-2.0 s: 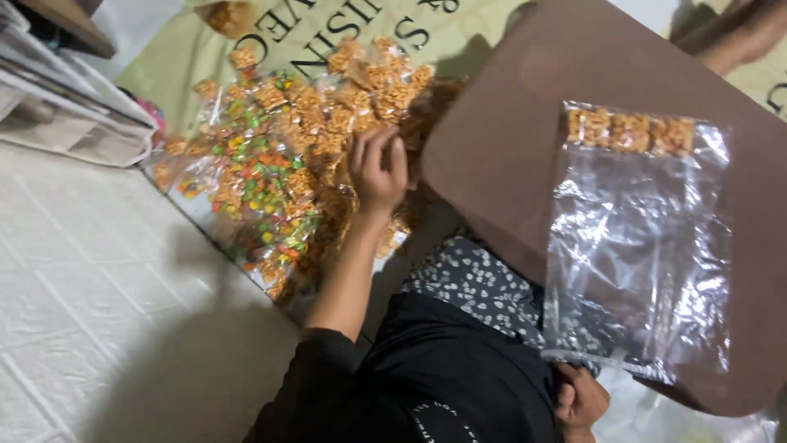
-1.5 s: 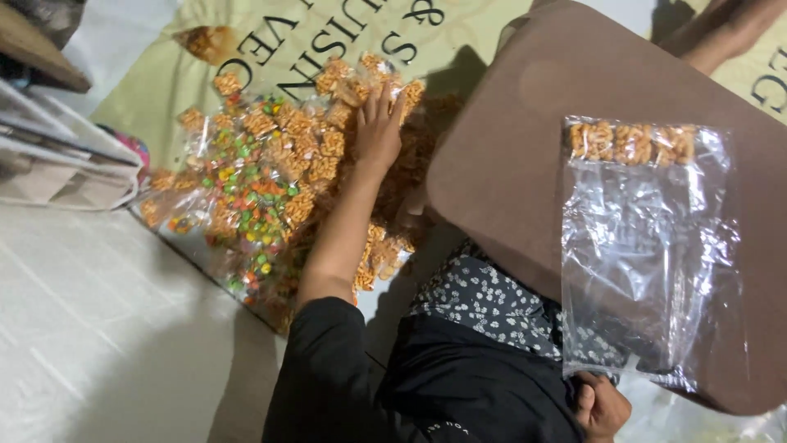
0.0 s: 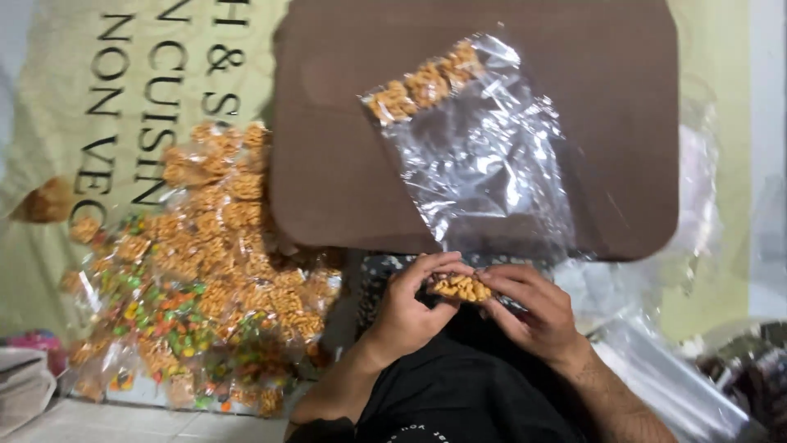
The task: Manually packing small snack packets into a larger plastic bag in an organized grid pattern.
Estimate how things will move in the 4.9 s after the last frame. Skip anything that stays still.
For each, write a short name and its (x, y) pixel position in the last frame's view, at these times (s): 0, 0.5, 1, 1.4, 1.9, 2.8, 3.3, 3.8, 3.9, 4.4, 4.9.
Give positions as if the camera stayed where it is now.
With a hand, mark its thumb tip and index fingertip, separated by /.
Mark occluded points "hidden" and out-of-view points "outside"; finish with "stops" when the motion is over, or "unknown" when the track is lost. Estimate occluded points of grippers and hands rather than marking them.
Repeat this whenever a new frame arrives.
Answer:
large clear plastic bag: (473, 154) (497, 131) (494, 141) (503, 144) (486, 134) (507, 141) (502, 131) (501, 132) (500, 140) (492, 139) (486, 116)
small orange snack packet: (461, 289) (612, 259) (585, 277) (556, 231) (502, 90) (498, 46) (496, 25) (474, 16) stops
left hand: (458, 299)/(459, 257) (528, 260)/(542, 239) (518, 248)/(538, 246) (534, 252)/(564, 257) (561, 239)/(577, 234) (530, 64)/(522, 16) (509, 79)/(486, 35) (505, 85)/(484, 43) (505, 90)/(485, 44) (496, 89)/(475, 37) (422, 114)/(407, 53)
right hand: (489, 303)/(489, 279) (610, 267)/(631, 270) (588, 294)/(592, 285) (554, 273)/(554, 244) (509, 161)/(502, 97) (486, 72)/(493, 44) (478, 90)/(496, 38) (487, 140)/(493, 99) (497, 180)/(504, 137) (495, 286)/(489, 276) (503, 273)/(493, 267)

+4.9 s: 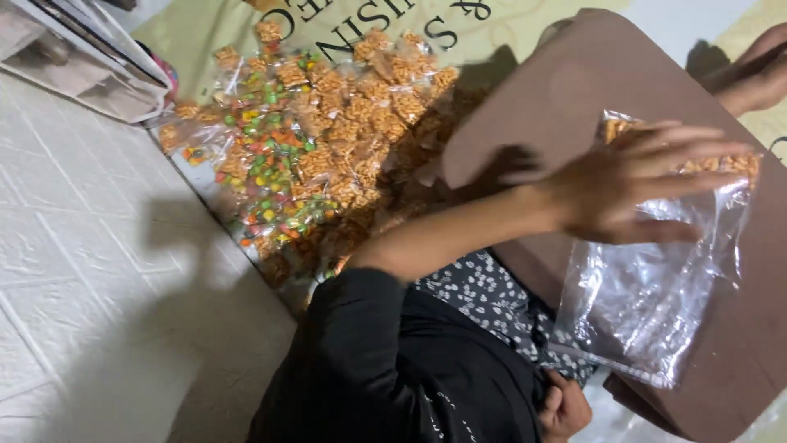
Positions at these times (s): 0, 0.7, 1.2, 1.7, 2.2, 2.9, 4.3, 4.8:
large clear plastic bag: (658, 252) (658, 252) (658, 252) (658, 252) (658, 252) (656, 268) (660, 256) (652, 264)
small orange snack packet: hidden hidden hidden (344, 112) (597, 380) (627, 423) (604, 199) (615, 193)
left hand: (683, 229)/(728, 177) (343, 155)/(348, 126) (365, 156)/(355, 126) (351, 127)/(351, 118) (620, 373)/(657, 344) (623, 367)/(642, 376) (671, 378)/(703, 355) (638, 248)/(635, 195)
right hand: (553, 384)/(545, 371) (573, 385)/(566, 375) (568, 374)/(560, 370) (558, 423)/(552, 399) (601, 393)/(638, 387) outside (610, 239)/(629, 205) (605, 245)/(617, 205)

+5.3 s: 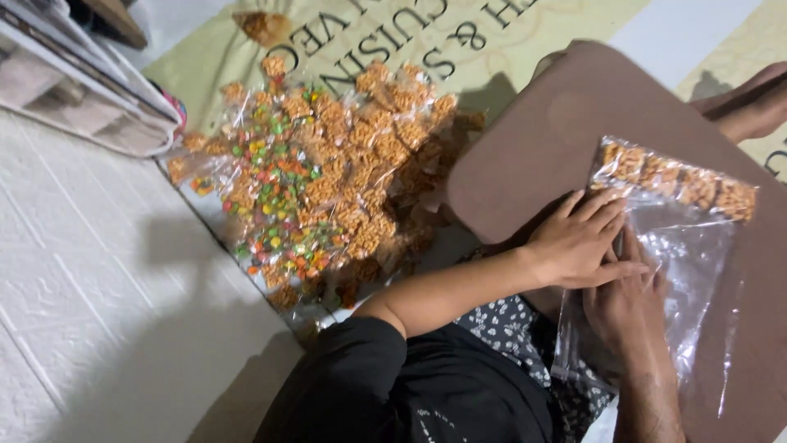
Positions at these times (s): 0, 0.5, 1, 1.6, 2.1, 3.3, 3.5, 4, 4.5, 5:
large clear plastic bag: (652, 271) (653, 267) (659, 266) (659, 266) (659, 266) (687, 288) (694, 282) (672, 274) (653, 280) (654, 282)
small orange snack packet: hidden hidden hidden (352, 160) (506, 281) (664, 430) (662, 362) (662, 247) (659, 220) (671, 210)
left hand: (636, 269)/(617, 213) (635, 277)/(652, 217) (372, 183)/(368, 160) (373, 195)/(381, 175) (537, 329)/(557, 303) (664, 402)/(710, 410) (670, 407)/(715, 416) (680, 404)/(726, 407) (710, 359)/(748, 322) (688, 293)/(672, 223)
right hand: (586, 277)/(602, 237) outside/(566, 418) (577, 412)/(566, 394) outside/(569, 442) outside/(611, 438) outside (664, 412)/(677, 397) (650, 290)/(670, 250) (652, 263)/(663, 226) (641, 276)/(682, 236)

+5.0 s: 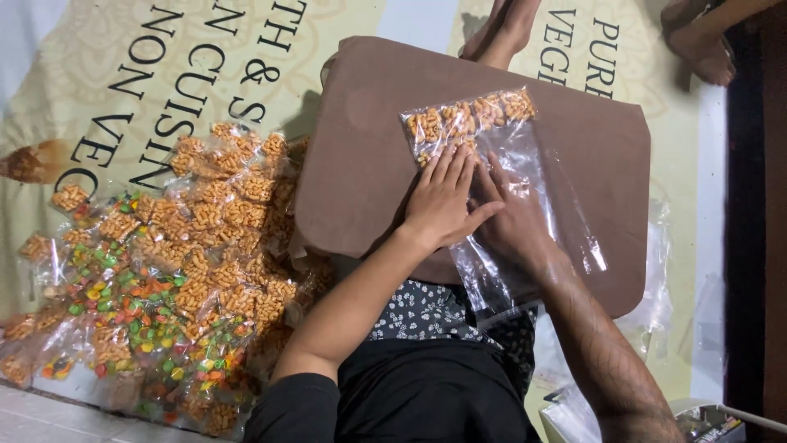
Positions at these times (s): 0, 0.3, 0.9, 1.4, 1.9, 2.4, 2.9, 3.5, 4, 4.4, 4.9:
large clear plastic bag: (498, 203) (489, 200) (493, 190) (509, 190) (509, 190) (509, 190) (509, 190) (509, 190) (509, 190) (511, 196) (504, 190)
small orange snack packet: hidden hidden hidden hidden hidden (156, 233) (386, 298) (553, 320) (579, 321) (612, 321) (547, 296)
left hand: (502, 209)/(469, 157) (495, 208)/(466, 156) (480, 192)/(469, 141) (205, 236)/(173, 219) (172, 226)/(152, 241) (156, 238)/(153, 240) (370, 274)/(368, 260) (556, 321)/(564, 314) (585, 327)/(601, 312) (512, 295)/(526, 273) (524, 280)/(541, 274)
right hand: (473, 211)/(481, 164) (481, 290)/(486, 252) (486, 339)/(482, 333) (493, 332)/(489, 329) (499, 327)/(495, 324) (499, 336)/(496, 334) (487, 352)/(495, 315) (576, 321)/(567, 327) (574, 338)/(589, 312) (629, 330)/(640, 316) (556, 315)/(560, 303)

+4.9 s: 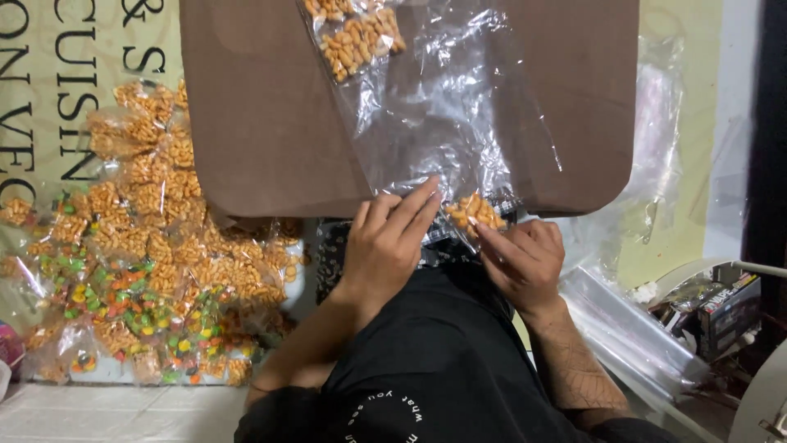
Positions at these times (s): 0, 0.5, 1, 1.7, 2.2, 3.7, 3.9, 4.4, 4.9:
large clear plastic bag: (421, 98) (429, 85) (434, 80) (441, 95) (431, 97) (410, 90) stops
small orange snack packet: (473, 214) (437, 77) (394, 40) (397, 34) stops
small orange snack packet: hidden hidden hidden hidden hidden (89, 147) (99, 142) (136, 198) (444, 266)
left hand: (419, 209)/(439, 198) (437, 217)/(455, 196) (453, 199)/(449, 141) (427, 97)/(399, 45) (429, 101)/(403, 39) (132, 171)/(79, 156) (132, 172)/(102, 152) (144, 211)/(131, 185) (446, 288)/(423, 258)
right hand: (481, 234)/(477, 221) (439, 157)/(431, 85) (402, 77)/(385, 51) (417, 104)/(410, 44) (425, 161)/(424, 123) (455, 223)/(455, 222) (459, 224)/(458, 224) (437, 263)/(431, 258) (453, 281)/(477, 254)

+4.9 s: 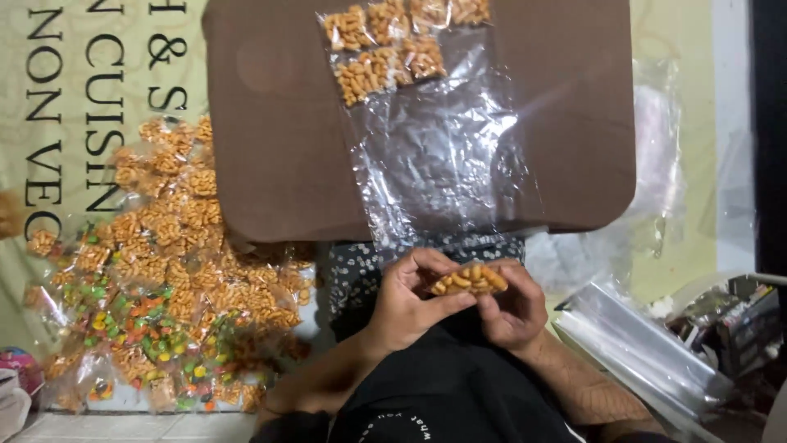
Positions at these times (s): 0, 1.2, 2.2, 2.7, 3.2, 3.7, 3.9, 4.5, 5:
large clear plastic bag: (428, 123) (426, 126) (417, 126) (411, 126) (439, 138) (429, 125) (409, 143) (392, 118) (392, 118)
small orange snack packet: (470, 281) (484, 286) (441, 97) (433, 67) (445, 52) stops
left hand: (472, 303)/(447, 273) (419, 219)/(433, 228) (436, 234)/(455, 214) (445, 240)/(464, 217) (434, 79)/(437, 38) (435, 89)/(439, 46) (429, 87)/(428, 27) (173, 249)/(124, 243) (171, 214)/(141, 194)
right hand: (478, 295)/(500, 267) (499, 270)/(503, 258) (433, 161)/(456, 104) (409, 132)/(422, 89) (419, 132)/(435, 91) (449, 244)/(438, 221) (442, 297)/(436, 286) (436, 245)/(436, 246) (446, 239)/(449, 242)

